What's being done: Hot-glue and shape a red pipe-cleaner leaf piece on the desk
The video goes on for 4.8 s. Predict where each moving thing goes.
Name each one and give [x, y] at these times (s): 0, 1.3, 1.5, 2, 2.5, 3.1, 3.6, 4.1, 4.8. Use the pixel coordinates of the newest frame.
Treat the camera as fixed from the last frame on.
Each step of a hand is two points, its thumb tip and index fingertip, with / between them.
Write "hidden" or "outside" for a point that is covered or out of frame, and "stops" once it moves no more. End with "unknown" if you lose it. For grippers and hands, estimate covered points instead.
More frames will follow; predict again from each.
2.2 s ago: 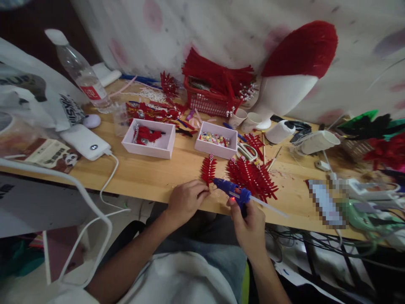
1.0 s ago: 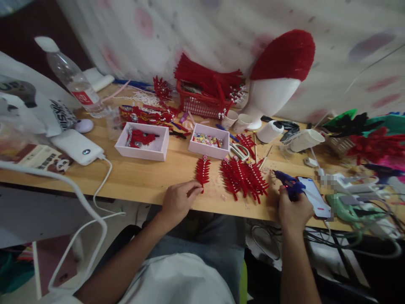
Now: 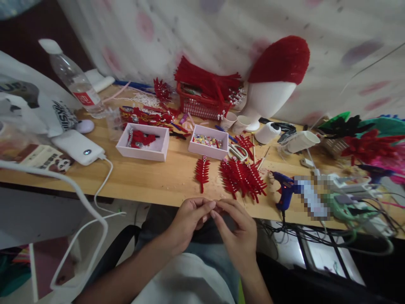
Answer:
left hand: [218, 201]/[213, 213] [200, 191]/[199, 179] [200, 191]/[199, 179] [200, 191]/[199, 179] [200, 190]/[200, 180] [199, 190]/[198, 180] [187, 175]/[195, 178] [188, 191]/[191, 181] [192, 199]/[197, 194]
right hand: [216, 211]/[213, 204] [209, 179]/[205, 175] [216, 183]/[209, 177] [212, 185]/[206, 179] [211, 185]/[204, 180] [210, 186]/[203, 180] [219, 188]/[214, 181] [316, 231]/[321, 229] [287, 190]/[287, 191]

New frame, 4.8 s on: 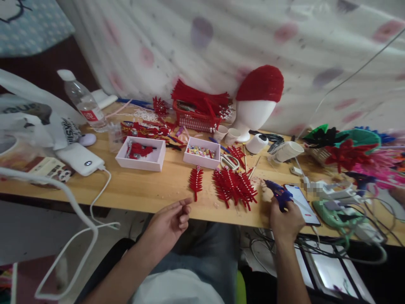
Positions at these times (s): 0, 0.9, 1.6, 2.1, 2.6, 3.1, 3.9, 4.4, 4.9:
blue hot glue gun: [280, 193] [219, 202] [214, 200] [213, 199] [213, 199] [212, 200] [217, 201] [287, 190] [276, 185]
left hand: [185, 206]/[190, 201] [195, 203]/[196, 201] [194, 202]/[196, 203] [195, 202]/[195, 203] [195, 201]/[194, 204] [195, 201]/[194, 204] [194, 201]/[196, 203] [177, 183]/[174, 199] [196, 202]/[192, 215]
right hand: [276, 196]/[276, 198] [219, 212]/[218, 208] [214, 210]/[215, 211] [213, 210]/[214, 210] [214, 210]/[215, 214] [213, 210]/[215, 216] [218, 212]/[218, 212] [278, 193]/[284, 193] [268, 192]/[273, 197]

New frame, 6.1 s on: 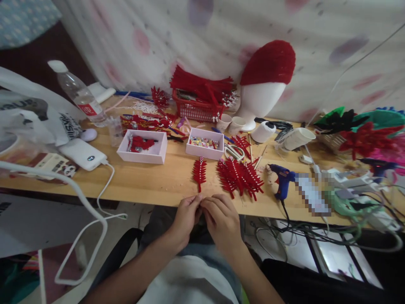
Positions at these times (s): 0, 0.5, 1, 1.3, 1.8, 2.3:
left hand: [209, 194]/[201, 207] [202, 189]/[198, 203] [200, 198]/[202, 192] [199, 198]/[201, 194] [199, 196]/[200, 198] [199, 194]/[200, 185]
right hand: [204, 206]/[196, 204] [200, 200]/[192, 201] [208, 181]/[204, 182] [206, 181]/[202, 182] [205, 180]/[200, 181] [211, 183]/[204, 180]

